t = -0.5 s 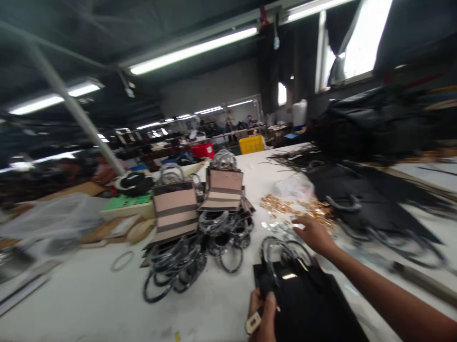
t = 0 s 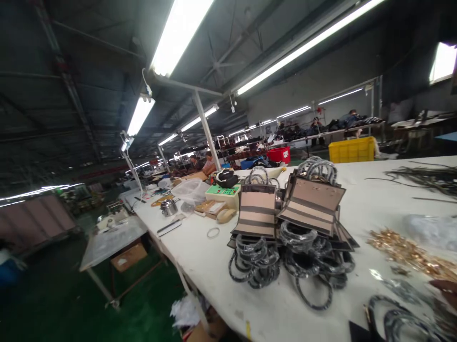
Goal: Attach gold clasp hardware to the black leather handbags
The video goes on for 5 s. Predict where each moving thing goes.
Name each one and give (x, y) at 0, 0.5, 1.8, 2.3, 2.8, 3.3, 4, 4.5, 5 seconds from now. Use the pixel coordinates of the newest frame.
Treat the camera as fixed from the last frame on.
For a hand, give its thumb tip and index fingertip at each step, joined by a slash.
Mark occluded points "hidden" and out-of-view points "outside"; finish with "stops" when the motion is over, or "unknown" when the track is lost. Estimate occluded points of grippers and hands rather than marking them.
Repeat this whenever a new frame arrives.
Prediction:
black leather handbag: (386, 334) outside outside outside outside outside outside outside outside
left hand: (348, 308)/(334, 290) outside/(358, 338) outside unknown

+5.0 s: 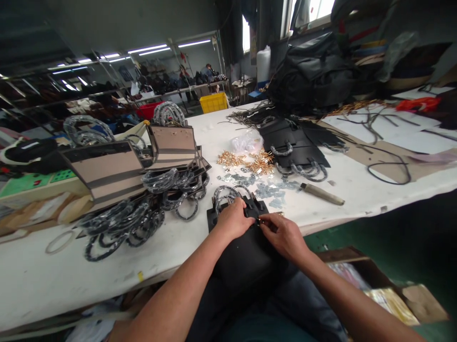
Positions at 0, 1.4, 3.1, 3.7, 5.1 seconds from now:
black leather handbag: (246, 251) (246, 250) (237, 213) (237, 226) (237, 226)
gold clasp plate: hidden hidden hidden (218, 224) (233, 236)
left hand: (252, 220)/(245, 209) (249, 215)/(251, 209) (213, 225)/(197, 208) (218, 225)/(219, 217) (232, 241)/(234, 234)
right hand: (264, 225)/(259, 220) (257, 215)/(257, 217) (222, 171)/(222, 169) (223, 229)/(214, 219) (235, 240)/(240, 242)

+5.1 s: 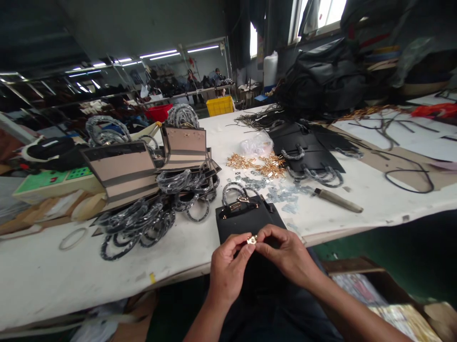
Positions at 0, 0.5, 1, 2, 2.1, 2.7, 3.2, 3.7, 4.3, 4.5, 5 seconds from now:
black leather handbag: (253, 233) (253, 233) (253, 233) (253, 233) (253, 233) (248, 244) (252, 239) stops
gold clasp plate: (251, 240) (253, 241) (262, 240) (257, 240) (256, 238) hidden hidden hidden hidden hidden hidden
left hand: (252, 245)/(251, 238) (257, 244)/(253, 238) (258, 245)/(255, 239) (254, 246)/(256, 237) (253, 245)/(254, 233) (228, 216)/(212, 205) (218, 207)/(232, 205) (218, 209)/(237, 208) (221, 210)/(239, 209) stops
right hand: (255, 244)/(259, 247) (260, 250)/(258, 246) (270, 247)/(267, 246) (261, 246)/(255, 238) (259, 241)/(254, 237) (227, 226)/(225, 227) (251, 207)/(245, 205) (247, 207)/(242, 205) (247, 209)/(239, 208) stops

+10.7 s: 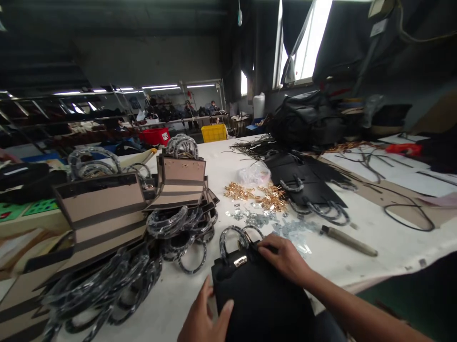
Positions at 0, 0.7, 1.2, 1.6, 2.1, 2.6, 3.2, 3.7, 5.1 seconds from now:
black leather handbag: (261, 299) (266, 287) (269, 303) (275, 308) (276, 309) (266, 317) (259, 315) (260, 313) (270, 304)
small gold strap clasp: hidden hidden hidden hidden (255, 275) (238, 285) (231, 274) (233, 277) (233, 269)
right hand: (262, 248)/(259, 251) (272, 206)/(272, 209) (279, 221)/(278, 213) (280, 219)/(281, 221) (261, 278)/(260, 276) (241, 283)/(239, 276) (234, 276)/(231, 272) (234, 278)/(233, 276) (266, 217)/(264, 217)

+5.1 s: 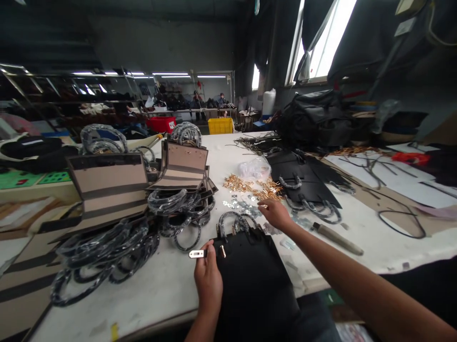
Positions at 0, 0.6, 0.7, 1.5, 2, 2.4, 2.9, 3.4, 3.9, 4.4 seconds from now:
black leather handbag: (253, 283) (260, 284) (257, 281) (257, 288) (257, 293) stops
small gold strap clasp: hidden (270, 206) (272, 212) (267, 230) (264, 244) (263, 243) (263, 242) (265, 246) hidden hidden
left hand: (209, 248)/(212, 244) (246, 240)/(249, 227) (250, 235)/(258, 224) (290, 236)/(283, 241) (255, 241)/(254, 237) (274, 232)/(262, 229) (254, 249)/(251, 235) (254, 246)/(252, 234) (256, 246)/(255, 239) (256, 246)/(257, 241)
right hand: (260, 208)/(258, 208) (270, 211)/(267, 206) (271, 217)/(270, 212) (261, 259)/(256, 259) (265, 247)/(264, 248) (259, 250)/(256, 249) (265, 243)/(265, 244) (270, 250)/(265, 246) stops

